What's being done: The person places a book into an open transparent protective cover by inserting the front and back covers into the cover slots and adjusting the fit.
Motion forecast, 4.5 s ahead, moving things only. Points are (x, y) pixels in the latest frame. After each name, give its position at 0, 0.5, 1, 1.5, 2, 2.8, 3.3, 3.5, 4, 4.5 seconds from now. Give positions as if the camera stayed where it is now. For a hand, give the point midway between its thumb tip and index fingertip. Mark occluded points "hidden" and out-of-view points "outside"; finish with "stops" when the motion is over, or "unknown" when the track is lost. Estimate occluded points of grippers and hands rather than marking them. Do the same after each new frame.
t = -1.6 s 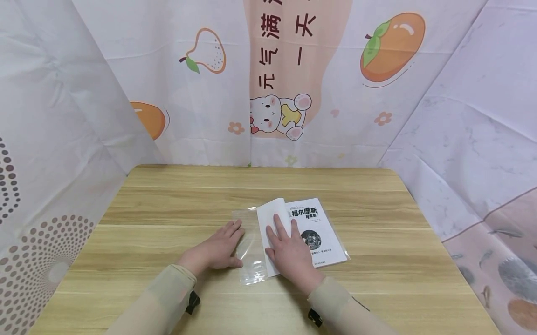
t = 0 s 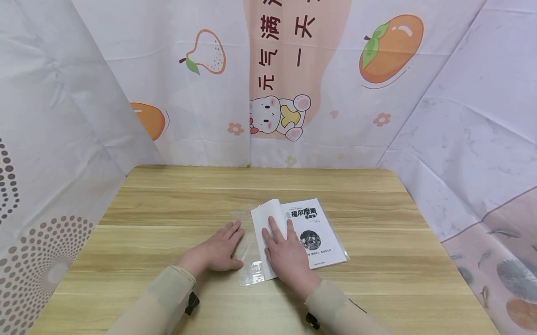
right hand: (269, 242) (269, 242) (269, 241) (270, 241) (270, 241) (269, 241) (270, 242) (272, 243) (282, 248) (286, 253)

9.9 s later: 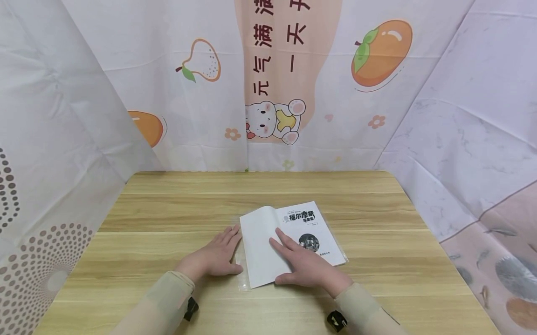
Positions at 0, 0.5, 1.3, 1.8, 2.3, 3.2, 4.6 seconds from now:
left hand: (245, 252) (245, 252) (246, 252) (245, 252) (245, 252) (248, 254) (268, 264)

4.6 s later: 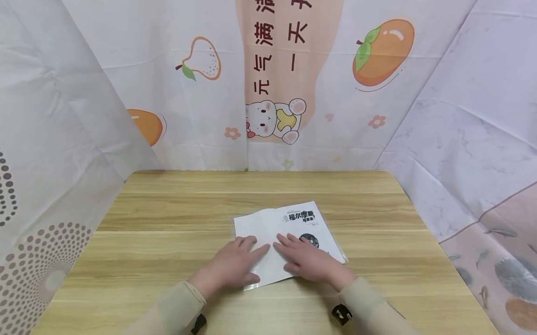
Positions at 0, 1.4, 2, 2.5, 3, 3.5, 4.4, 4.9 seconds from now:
transparent plastic book cover: (243, 255) (238, 248) (237, 248) (235, 246) stops
left hand: (268, 264) (265, 257) (276, 247) (275, 250) stops
right hand: (284, 256) (309, 245) (309, 247) (313, 244) (318, 237) (317, 231) (302, 232) (293, 237)

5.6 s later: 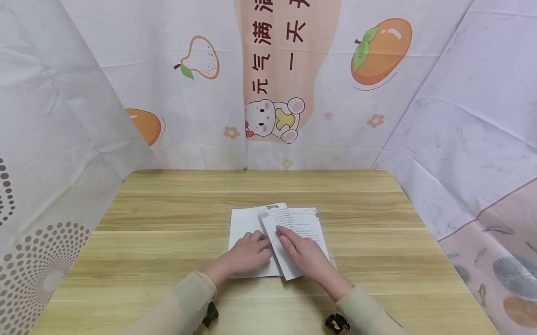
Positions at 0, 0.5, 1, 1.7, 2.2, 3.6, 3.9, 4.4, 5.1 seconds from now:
left hand: (276, 248) (281, 248) (277, 250) (261, 244) (242, 242) (257, 243) (273, 252) (290, 259) (291, 261)
right hand: (283, 234) (287, 227) (286, 228) (309, 245) (310, 248) (305, 248) stops

